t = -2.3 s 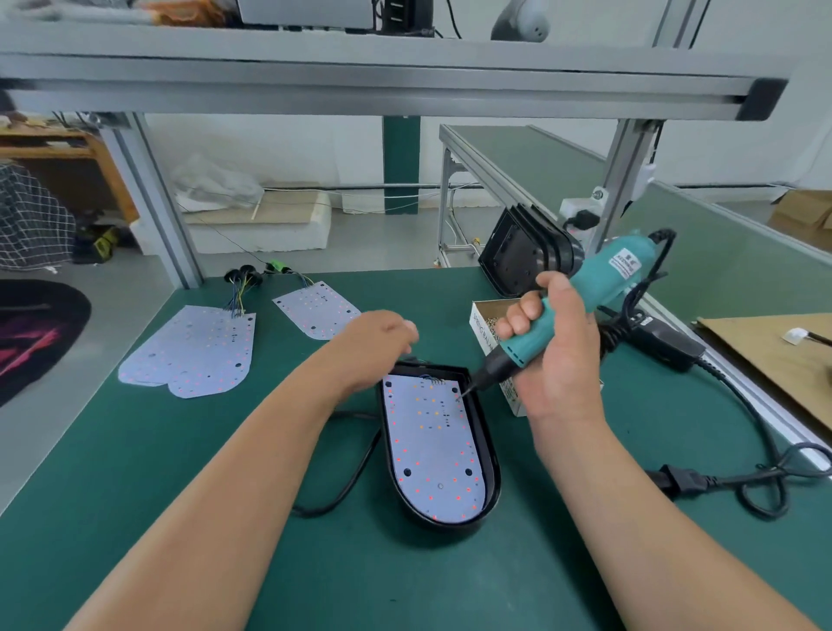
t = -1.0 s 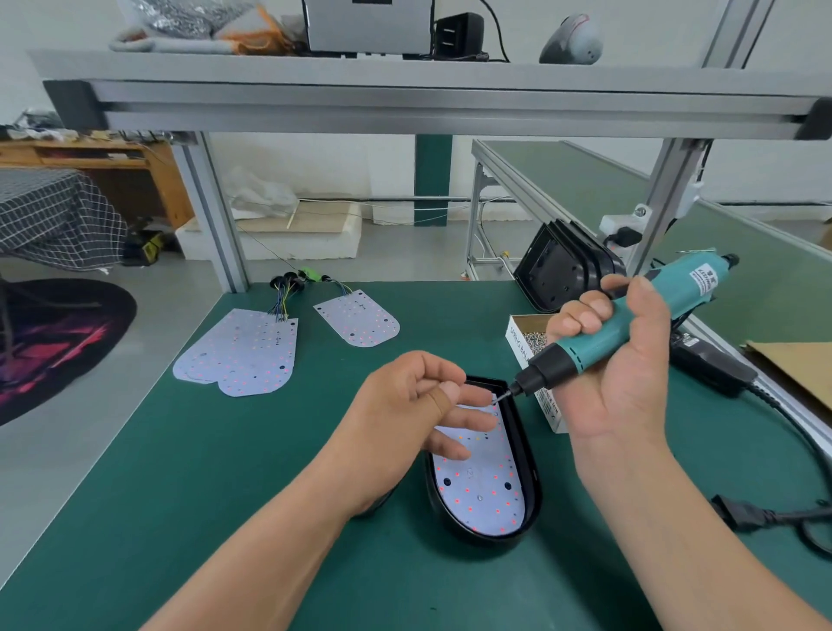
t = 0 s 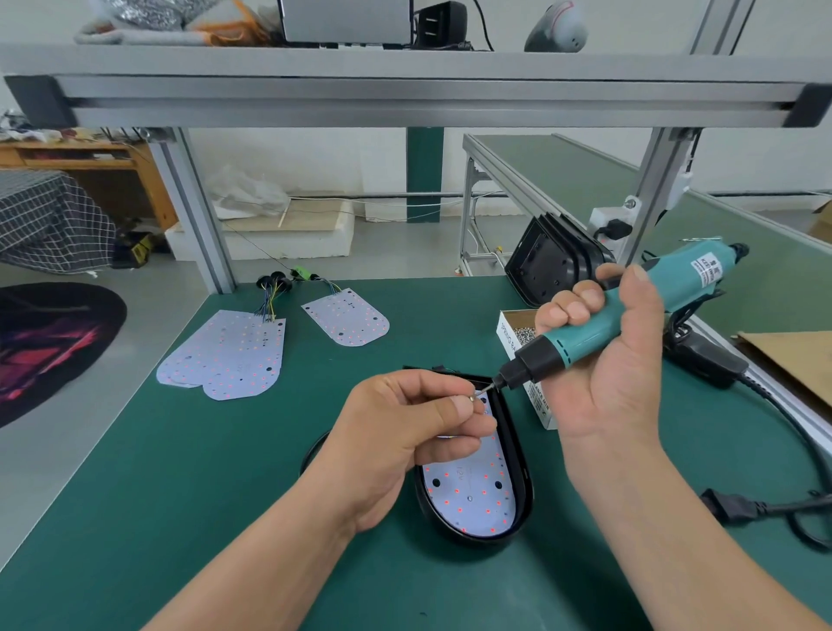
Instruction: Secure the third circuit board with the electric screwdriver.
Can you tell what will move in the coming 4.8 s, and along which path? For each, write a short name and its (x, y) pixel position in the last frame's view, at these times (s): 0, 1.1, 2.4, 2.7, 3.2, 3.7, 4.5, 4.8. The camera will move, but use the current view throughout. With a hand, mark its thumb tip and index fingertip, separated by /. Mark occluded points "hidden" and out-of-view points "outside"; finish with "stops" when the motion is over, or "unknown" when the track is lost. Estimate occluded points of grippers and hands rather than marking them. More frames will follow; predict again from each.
teal electric screwdriver: (616, 317) (596, 330) (552, 319) (547, 317) (522, 306) (542, 309) (681, 390) (671, 388)
black casing with fitted circuit board and cable: (472, 466) (472, 466) (478, 471) (479, 471) (478, 472) (471, 467) (432, 441) (432, 441)
small silver screw: (473, 397) (468, 398) (439, 409) (437, 410) hidden hidden hidden hidden
left hand: (466, 407)/(469, 397) (414, 391)/(428, 344) (449, 448)/(443, 404) (448, 448)/(442, 405) (446, 449)/(441, 413) (441, 444)/(446, 401) (405, 383)/(418, 394) (403, 386)/(421, 389)
right hand: (616, 267)/(601, 280) (602, 282)/(578, 299) (530, 285)/(531, 300) (517, 286)/(520, 299) (470, 301)/(480, 314) (509, 300)/(495, 276) (651, 369)/(655, 363) (647, 375)/(662, 376)

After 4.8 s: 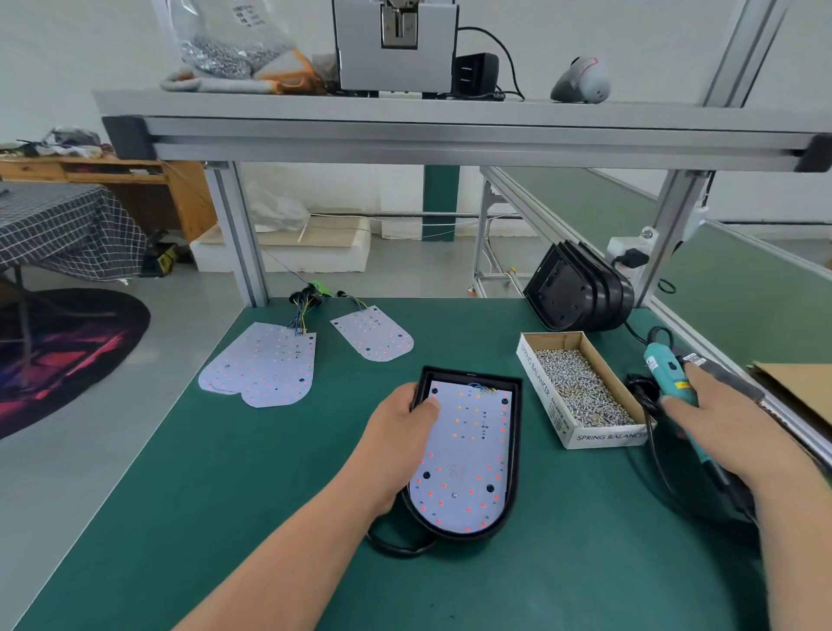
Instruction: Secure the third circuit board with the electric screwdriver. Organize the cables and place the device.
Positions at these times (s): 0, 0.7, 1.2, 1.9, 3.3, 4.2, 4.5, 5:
black casing with fitted circuit board and cable: (463, 453) (456, 420) (450, 465) (442, 454) (479, 485) stops
left hand: (432, 401)/(449, 405) (448, 406)/(476, 419) (456, 397)/(473, 403) (400, 361)/(430, 372) (449, 413)/(457, 411) (451, 426)/(439, 381) (448, 422)/(437, 381) (460, 413)/(469, 393)
right hand: (665, 400)/(679, 402) (494, 411)/(495, 358) (512, 355)/(518, 326) (500, 360)/(490, 328) (489, 389)/(485, 395) (509, 371)/(508, 375) (509, 373)/(500, 365) (488, 384)/(471, 393)

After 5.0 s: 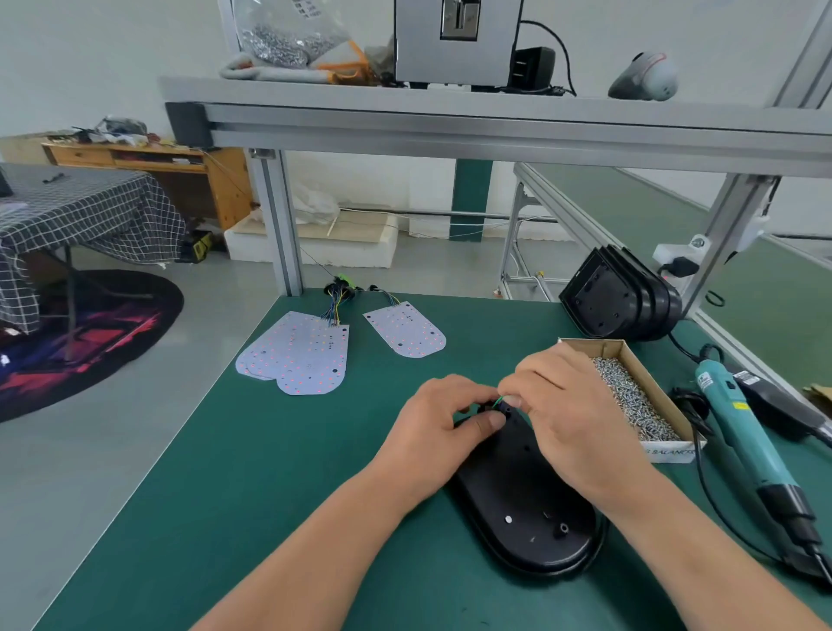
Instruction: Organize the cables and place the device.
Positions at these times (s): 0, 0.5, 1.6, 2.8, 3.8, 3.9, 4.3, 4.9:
black casing with fitted circuit board and cable: (523, 492) (525, 495) (529, 491) (530, 450) (527, 448) (531, 450) (530, 441) (529, 439)
left hand: (496, 415)/(506, 395) (494, 417)/(517, 390) (491, 422)/(468, 402) (495, 390)/(486, 358) stops
right hand: (529, 387)/(511, 396) (521, 386)/(511, 391) (509, 412)/(502, 399) (539, 376)/(530, 363) (534, 391)/(522, 360) (536, 392)/(525, 362) (534, 378)/(527, 347) (533, 382)/(521, 350)

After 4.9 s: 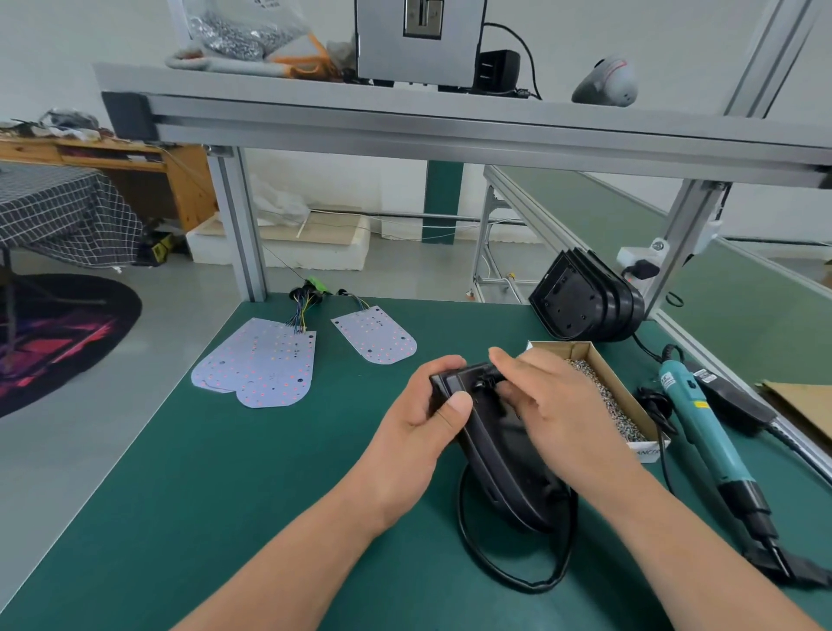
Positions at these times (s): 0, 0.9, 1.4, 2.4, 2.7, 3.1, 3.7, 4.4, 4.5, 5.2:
black casing with fitted circuit board and cable: (501, 446) (489, 430) (549, 394) (694, 353) outside outside (671, 432) outside outside outside
left hand: (463, 398)/(462, 365) (448, 381)/(441, 373) (459, 440)/(455, 447) (442, 379)/(471, 383) (452, 389)/(479, 395) (547, 470)/(523, 399) (465, 404)/(480, 405) (482, 416)/(502, 412) (483, 419)/(504, 416) (485, 412)/(515, 427)
right hand: (504, 387)/(492, 354) (473, 482)/(477, 383) (564, 388)/(547, 383) (640, 373)/(617, 356) (820, 372)/(803, 342) (746, 410)/(721, 386) (624, 437)/(602, 401) outside outside outside

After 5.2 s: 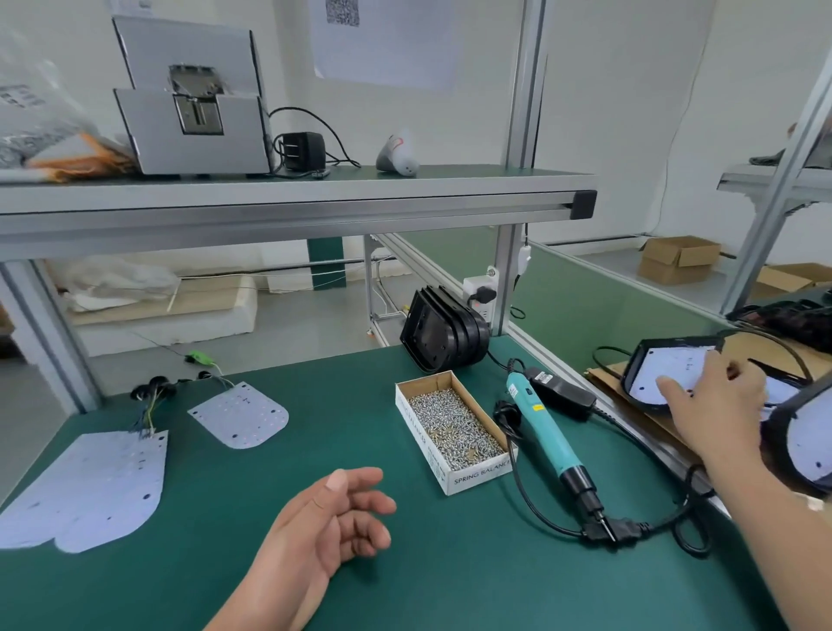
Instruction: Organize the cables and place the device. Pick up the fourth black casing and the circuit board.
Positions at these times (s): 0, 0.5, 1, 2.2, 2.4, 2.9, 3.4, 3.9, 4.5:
black casing with fitted circuit board and cable: (676, 373) (631, 383) stops
empty black casing: (429, 332) (429, 332) (412, 335) (348, 526) stops
white LED circuit board with cable: (239, 415) (239, 415) (239, 415) (239, 415) (239, 415) (229, 415) (236, 426) (254, 490) (263, 457)
left hand: (336, 481)/(377, 482) (346, 485)/(367, 476) (339, 486)/(346, 463) (261, 469)/(260, 444) (259, 470)/(261, 451) (251, 467)/(254, 448) (210, 434)/(233, 428) (231, 492)/(267, 440) (242, 457)/(274, 440)
right hand: (666, 384)/(708, 370) (481, 343)/(463, 329) (455, 349)/(447, 354) (365, 593)/(365, 586) (317, 447)/(332, 453) (245, 426)/(275, 408) (262, 433)/(268, 429) (362, 369)/(343, 335) (312, 435)/(321, 459)

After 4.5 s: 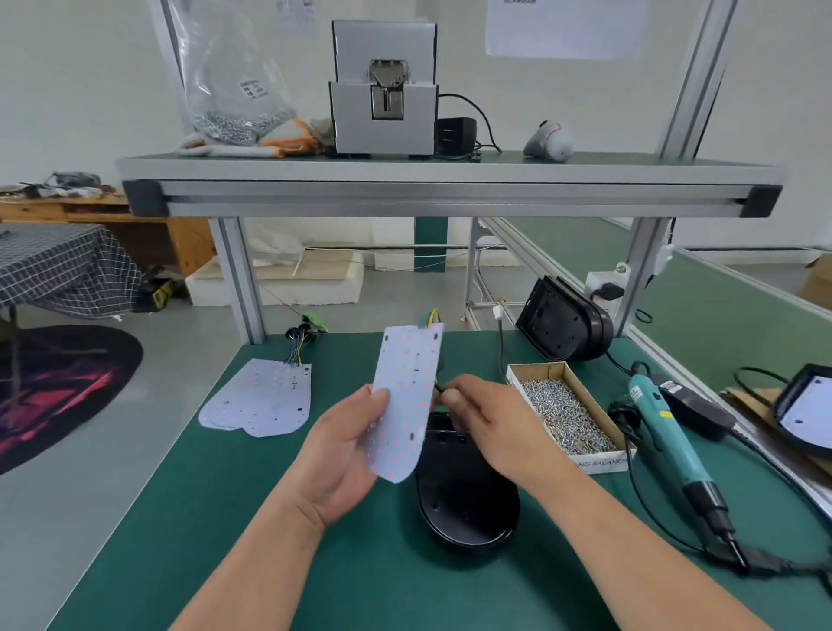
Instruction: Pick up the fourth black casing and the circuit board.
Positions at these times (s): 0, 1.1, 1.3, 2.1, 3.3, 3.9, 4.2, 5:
empty black casing: (465, 484) (465, 484) (465, 484) (465, 484) (494, 482) (499, 471) (441, 457) (429, 455)
white LED circuit board with cable: (404, 399) (334, 407) (342, 409) (404, 407) (431, 410) (460, 386) (473, 379) (465, 382)
left hand: (389, 396)/(409, 389) (339, 409)/(351, 411) (338, 408)/(349, 413) (385, 406)/(399, 411) (404, 402)/(416, 405) (393, 386)/(428, 386) (395, 391)/(433, 392) (388, 395)/(397, 373)
right hand: (445, 390)/(449, 413) (538, 376)/(537, 374) (553, 361)/(548, 361) (491, 398)/(478, 404) (492, 410)/(464, 416) (487, 395)/(466, 389) (501, 386)/(475, 380) (490, 392)/(467, 380)

